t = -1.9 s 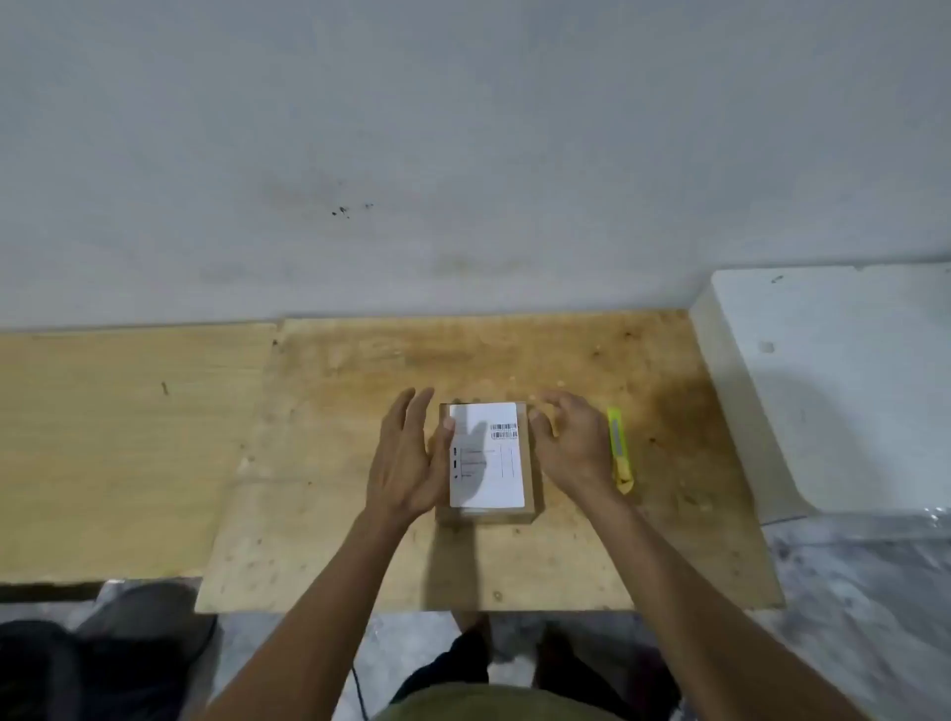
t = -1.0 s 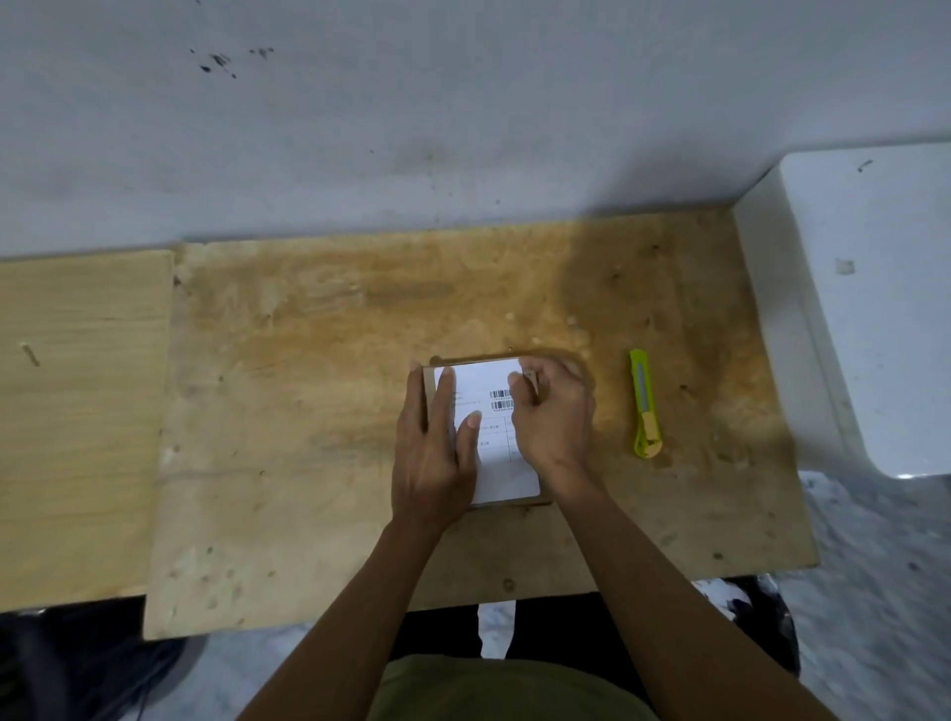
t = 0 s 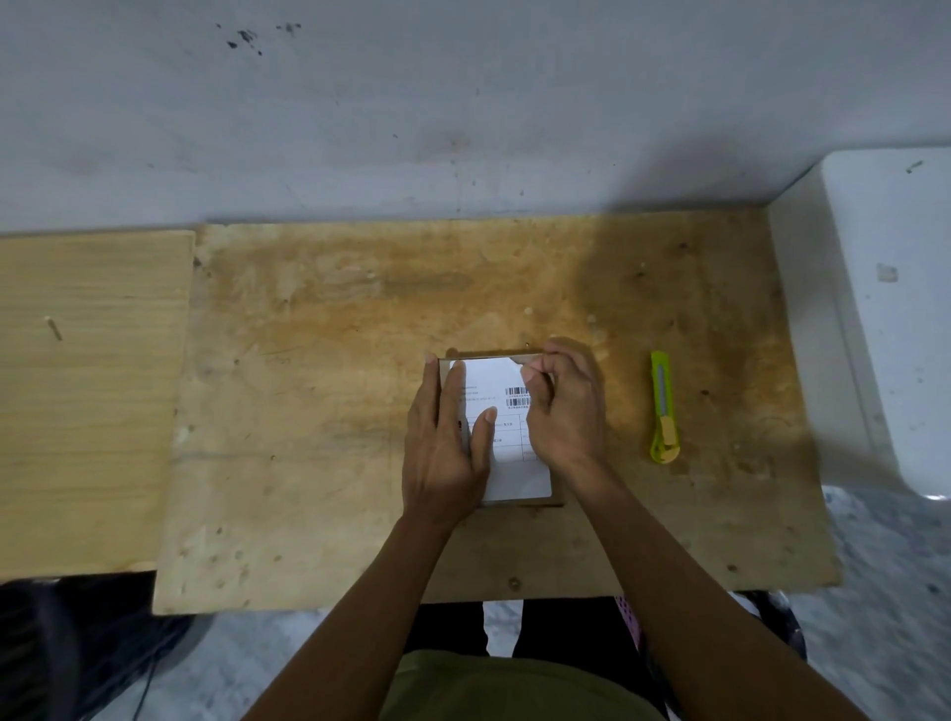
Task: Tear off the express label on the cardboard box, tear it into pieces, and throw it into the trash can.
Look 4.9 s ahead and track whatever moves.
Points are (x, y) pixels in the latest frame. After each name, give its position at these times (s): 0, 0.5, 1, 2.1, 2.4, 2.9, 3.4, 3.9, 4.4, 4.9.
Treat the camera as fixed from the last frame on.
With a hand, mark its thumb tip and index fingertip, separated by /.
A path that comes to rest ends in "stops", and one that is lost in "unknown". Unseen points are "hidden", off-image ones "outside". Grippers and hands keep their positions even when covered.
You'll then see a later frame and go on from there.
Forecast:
white paper shipping label: (502, 428) (502, 432) (507, 429) (506, 432) (509, 437) (511, 441) (516, 440) (604, 392) (586, 391) (581, 400)
left hand: (483, 412)/(454, 366) (480, 412)/(442, 364) (460, 410)/(438, 365) (445, 413)/(439, 369) (445, 409)/(441, 368) (454, 407)/(446, 368) (454, 411)/(445, 369) (443, 408)/(425, 370) (458, 398)/(445, 364) (544, 373)/(550, 375)
right hand: (535, 372)/(530, 374) (531, 389)/(528, 394) (550, 375)/(544, 380) (537, 391)/(535, 397) (543, 400)/(542, 410) (558, 409)/(551, 416) (575, 409)/(577, 403) (673, 362)/(660, 372) (669, 353)/(655, 368) (649, 349)/(640, 353)

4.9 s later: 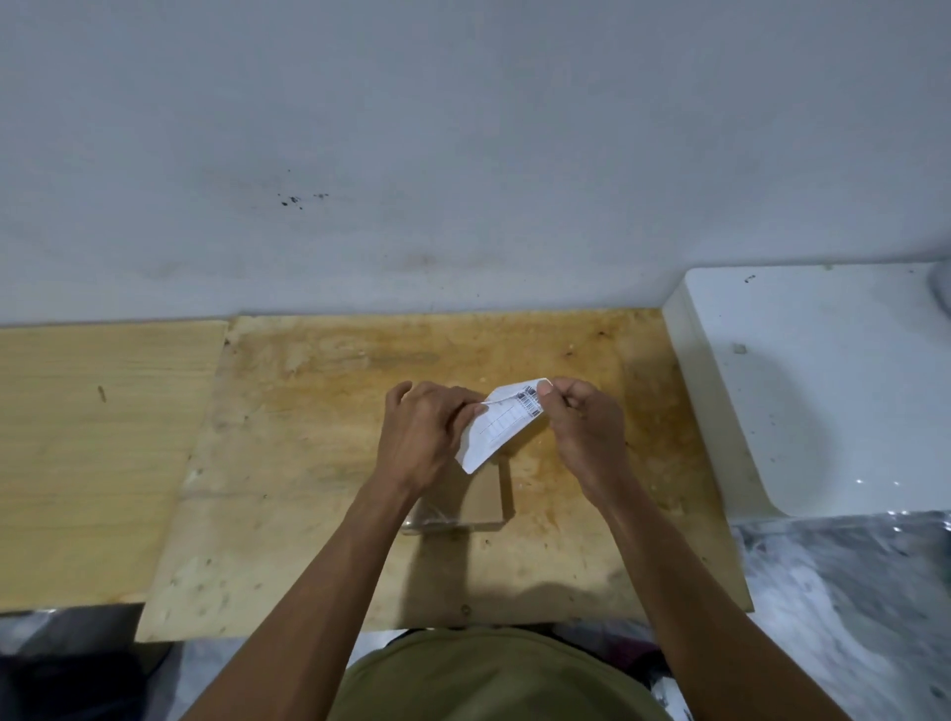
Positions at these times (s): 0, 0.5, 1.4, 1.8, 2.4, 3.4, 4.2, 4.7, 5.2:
white paper shipping label: (499, 421) (515, 409) (518, 387) (521, 389) (518, 375) outside outside outside hidden
left hand: (473, 401)/(480, 406) (489, 379)/(491, 388) (499, 350)/(498, 321) (496, 361)/(495, 375) (508, 358)/(513, 366) outside outside outside outside
right hand: (542, 383)/(536, 385) (540, 374)/(538, 383) (534, 341)/(525, 341) (531, 360)/(525, 364) (822, 464)/(806, 470) outside outside outside outside

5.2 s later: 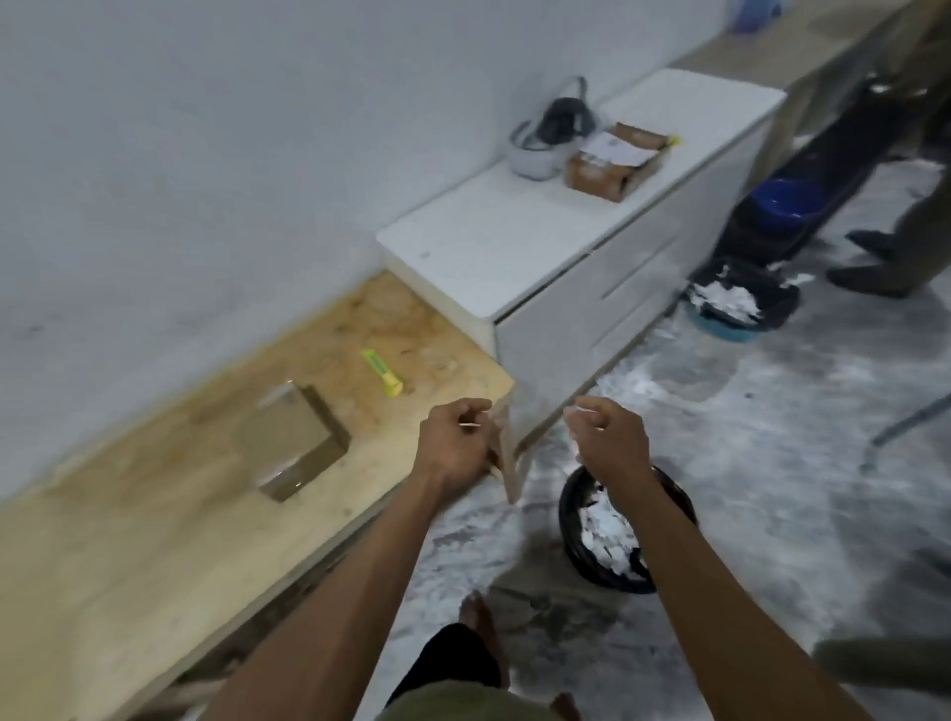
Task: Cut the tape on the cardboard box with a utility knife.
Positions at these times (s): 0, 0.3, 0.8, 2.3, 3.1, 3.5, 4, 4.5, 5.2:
yellow-green utility knife: (382, 372) (382, 372) (382, 372) (296, 349) (251, 358) (253, 375) (246, 393) (245, 391) (262, 380)
left hand: (489, 418)/(490, 411) (360, 426)/(356, 421) (233, 441)/(230, 440) (267, 418)/(241, 420) stops
right hand: (567, 410)/(570, 403) (419, 394)/(425, 388) (313, 394)/(321, 390) (287, 354)/(289, 343) (260, 356)/(258, 360) (260, 368)/(241, 371) (250, 386)/(231, 391) (248, 382)/(233, 390) (268, 373)/(247, 379)

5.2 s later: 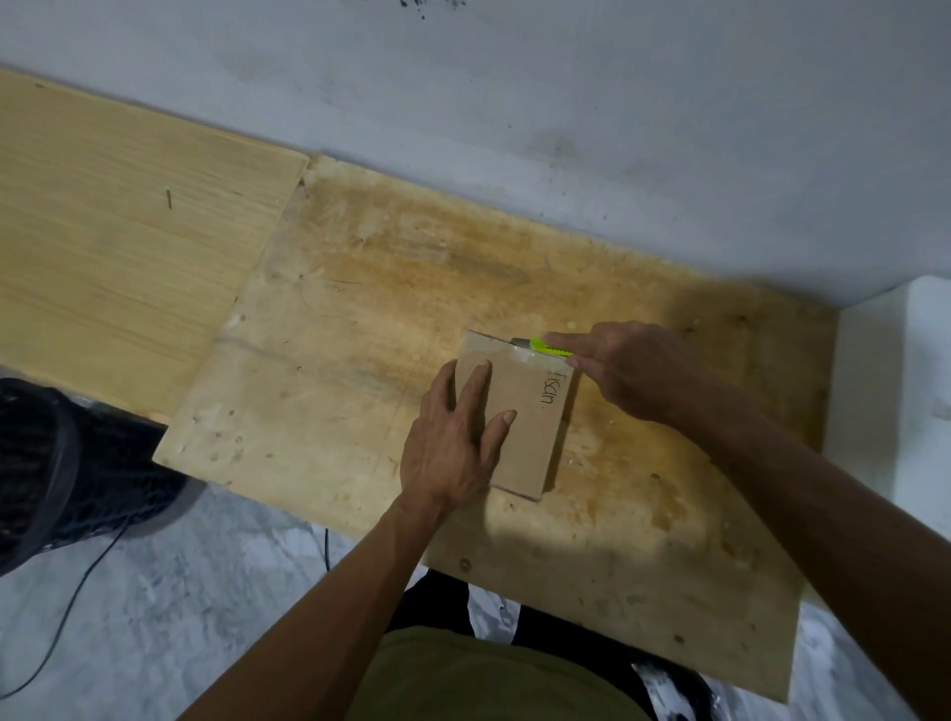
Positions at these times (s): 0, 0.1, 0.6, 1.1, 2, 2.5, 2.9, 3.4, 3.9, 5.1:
small brown cardboard box: (510, 415) (510, 415) (510, 415) (510, 415) (504, 412) (514, 418) (517, 433) stops
yellow-green utility knife: (554, 349) (561, 351) (585, 360) (613, 366) (608, 467) (642, 433) (637, 401) (637, 426) (641, 495) (607, 467)
left hand: (506, 409)/(479, 361) (508, 409)/(480, 360) (508, 409)/(482, 360) (510, 411)/(483, 362) (525, 351)/(497, 292) (468, 384)/(455, 364) (467, 447)/(440, 429) (483, 453)/(463, 391) (540, 444)/(533, 381) (532, 438)/(530, 382)
right hand: (568, 354)/(542, 326) (576, 356)/(548, 327) (601, 364)/(570, 336) (632, 377)/(600, 344) (554, 467)/(576, 474) (582, 438)/(599, 444) (576, 428)/(595, 412) (583, 445)/(602, 443) (635, 508)/(642, 488) (605, 487)/(631, 444)

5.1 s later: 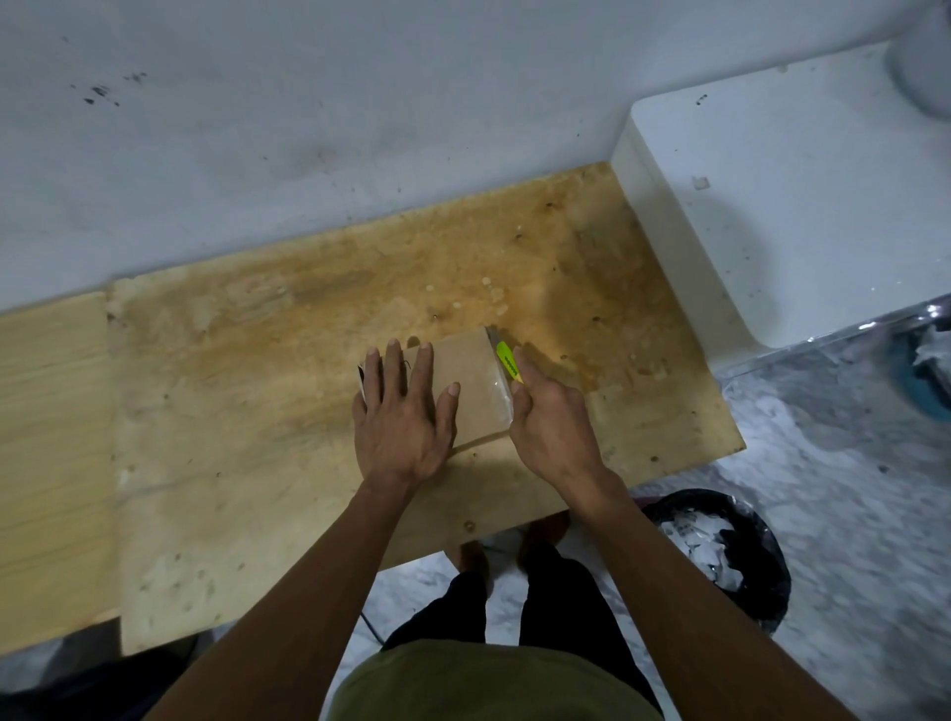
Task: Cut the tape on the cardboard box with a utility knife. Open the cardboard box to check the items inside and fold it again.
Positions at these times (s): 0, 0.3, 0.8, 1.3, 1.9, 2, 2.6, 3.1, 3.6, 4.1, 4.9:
yellow-green utility knife: (511, 366) (515, 387) (521, 408) (535, 449) (591, 414) (594, 392) (589, 343) (573, 337) stops
left hand: (448, 387)/(420, 347) (449, 386)/(420, 346) (449, 385)/(422, 346) (448, 384)/(420, 346) (450, 386)/(423, 347) (451, 388)/(423, 348) (451, 387)/(422, 345) (453, 385)/(422, 343) (451, 386)/(420, 343) (450, 382)/(416, 339) (375, 424)/(352, 390)
right hand: (519, 380)/(518, 337) (525, 407)/(515, 358) (535, 433)/(525, 379) (551, 479)/(539, 421) (595, 416)/(591, 421) (600, 394)/(595, 404) (596, 351)/(587, 353) (581, 349)/(583, 312) (573, 357)/(580, 343) (534, 363)/(540, 337) (497, 397)/(522, 369)

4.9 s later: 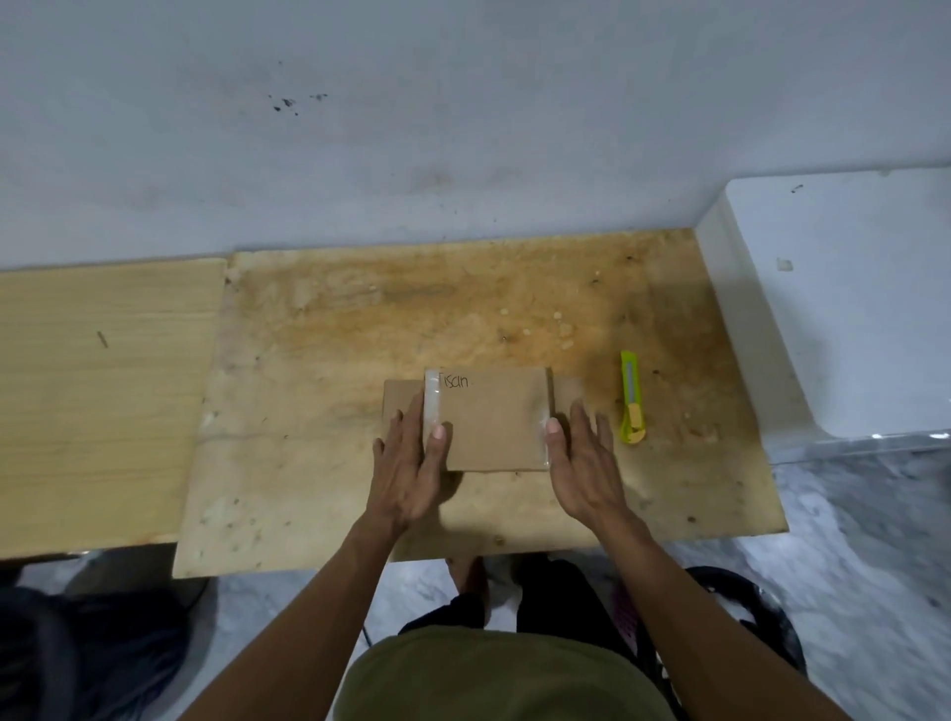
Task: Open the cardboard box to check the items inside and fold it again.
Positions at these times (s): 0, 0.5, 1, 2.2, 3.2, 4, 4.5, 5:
small brown cardboard box: (487, 421) (484, 411) (481, 372) (479, 396) (480, 399) (481, 386) (487, 429) (483, 445)
left hand: (439, 422)/(421, 388) (416, 402)/(410, 372) (430, 318)/(403, 299) (465, 412)/(444, 370) (423, 310)/(399, 303) (415, 260)/(416, 305) (440, 369)/(433, 366) (453, 408)/(428, 369)
right hand: (553, 423)/(578, 403) (569, 388)/(562, 367) (542, 300)/(539, 283) (506, 410)/(531, 359) (535, 301)/(563, 285) (597, 249)/(531, 272) (578, 324)/(540, 365) (530, 399)/(526, 383)

